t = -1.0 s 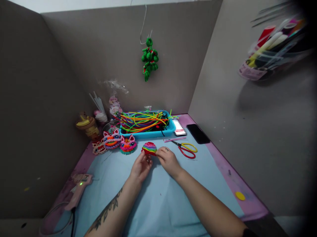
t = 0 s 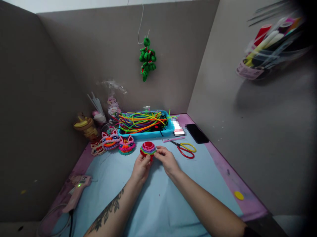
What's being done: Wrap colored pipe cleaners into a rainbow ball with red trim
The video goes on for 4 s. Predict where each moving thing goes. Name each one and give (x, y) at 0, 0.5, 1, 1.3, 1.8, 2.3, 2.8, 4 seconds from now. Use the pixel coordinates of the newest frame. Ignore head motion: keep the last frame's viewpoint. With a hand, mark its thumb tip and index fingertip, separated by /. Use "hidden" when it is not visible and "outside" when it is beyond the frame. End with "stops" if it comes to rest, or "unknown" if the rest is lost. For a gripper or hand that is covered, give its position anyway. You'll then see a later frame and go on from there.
left hand: (150, 154)/(150, 149) (149, 153)/(148, 149) (147, 152)/(148, 149) (147, 152)/(148, 150) (143, 150)/(145, 147) (150, 154)/(150, 149) (148, 153)/(144, 151) (150, 154)/(143, 158)
right hand: (154, 152)/(156, 155) (155, 153)/(154, 154) (159, 150)/(158, 152) (158, 149)/(158, 151) (157, 150)/(157, 149) (157, 151)/(162, 149) (153, 156)/(158, 153) (153, 154)/(157, 158)

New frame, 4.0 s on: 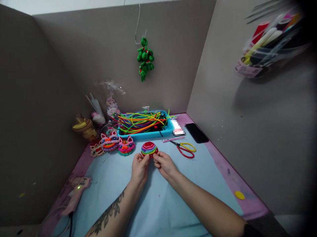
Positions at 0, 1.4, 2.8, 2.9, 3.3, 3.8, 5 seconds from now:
rainbow pipe cleaner ball: (150, 149) (151, 149) (151, 148) (151, 149) (150, 149) (150, 150) (148, 157)
left hand: (149, 155)/(143, 159) (152, 156)/(146, 158) (149, 157)/(141, 152) (148, 156)/(141, 152) (146, 155)/(141, 152) (146, 155)/(140, 153) (154, 163)/(146, 147)
right hand: (153, 155)/(156, 158) (155, 152)/(156, 154) (157, 150)/(158, 150) (156, 151)/(158, 151) (156, 152)/(157, 152) (155, 152)/(157, 152) (156, 156)/(156, 156)

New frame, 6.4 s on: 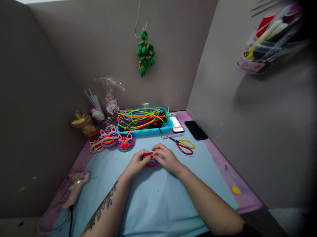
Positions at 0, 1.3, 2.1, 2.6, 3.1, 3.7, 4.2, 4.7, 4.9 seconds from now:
left hand: (152, 156)/(151, 158) (149, 158)/(150, 157) (150, 156)/(149, 152) (153, 158)/(151, 152) (153, 158)/(151, 152) stops
right hand: (154, 155)/(152, 157) (157, 157)/(160, 157) (157, 153)/(159, 154) (155, 157)/(156, 157) (153, 156)/(154, 159) (153, 156)/(154, 158) (155, 154)/(153, 154) (155, 154)/(155, 156) (155, 154)/(155, 157)

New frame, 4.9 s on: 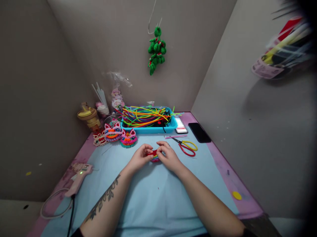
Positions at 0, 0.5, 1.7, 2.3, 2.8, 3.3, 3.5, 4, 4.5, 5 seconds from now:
left hand: (155, 156)/(152, 150) (156, 156)/(152, 150) (154, 155)/(156, 157) (149, 147)/(152, 147) (149, 151)/(151, 152) (153, 154)/(152, 156) (153, 154)/(153, 155) (155, 156)/(154, 156) stops
right hand: (158, 152)/(158, 155) (158, 153)/(157, 156) (157, 154)/(156, 156) (162, 148)/(160, 145) (161, 151)/(160, 147) (157, 154)/(161, 157) stops

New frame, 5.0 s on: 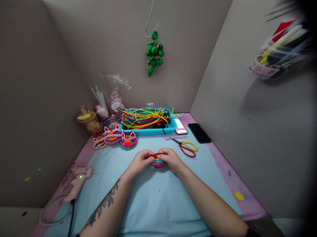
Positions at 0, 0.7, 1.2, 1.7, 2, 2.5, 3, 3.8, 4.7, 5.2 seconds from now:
rainbow pipe cleaner ball: (158, 161) (158, 161) (159, 161) (158, 162) (158, 163) (158, 162) (158, 164) (157, 160) (156, 154) (158, 157)
left hand: (156, 159)/(155, 159) (157, 159)/(156, 159) (157, 160)/(155, 159) (157, 160)/(153, 158) (158, 161)/(154, 159) (157, 160)/(153, 158) (158, 160)/(153, 158) (155, 156)/(151, 155) (151, 152)/(149, 151) (155, 157)/(151, 152)
right hand: (157, 156)/(159, 158) (157, 157)/(159, 159) (158, 157)/(160, 158) (158, 158)/(159, 159) (158, 159)/(158, 160) (157, 159)/(157, 159) (157, 161)/(159, 161) (156, 156)/(157, 158) (162, 149)/(157, 149) (161, 152)/(162, 155)

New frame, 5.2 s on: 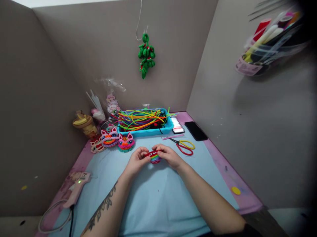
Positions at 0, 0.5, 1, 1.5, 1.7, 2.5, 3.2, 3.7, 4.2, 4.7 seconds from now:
rainbow pipe cleaner ball: (155, 157) (156, 156) (154, 148) (155, 148) (154, 148) (152, 151) (152, 151) (149, 148) stops
left hand: (152, 157)/(148, 153) (153, 162)/(152, 154) (154, 159)/(153, 154) (152, 156)/(150, 156) (152, 156)/(150, 156) (151, 158)/(154, 150) (146, 151)/(149, 148) (142, 150)/(145, 145) (144, 151)/(147, 147) (148, 151)/(149, 147)
right hand: (157, 152)/(159, 155) (158, 147)/(157, 146) (154, 156)/(154, 141) (154, 156)/(157, 142) (155, 156)/(157, 142) (158, 149)/(156, 142) (157, 146)/(156, 148) (151, 158)/(152, 141) (153, 155)/(150, 143) (153, 155)/(150, 143)

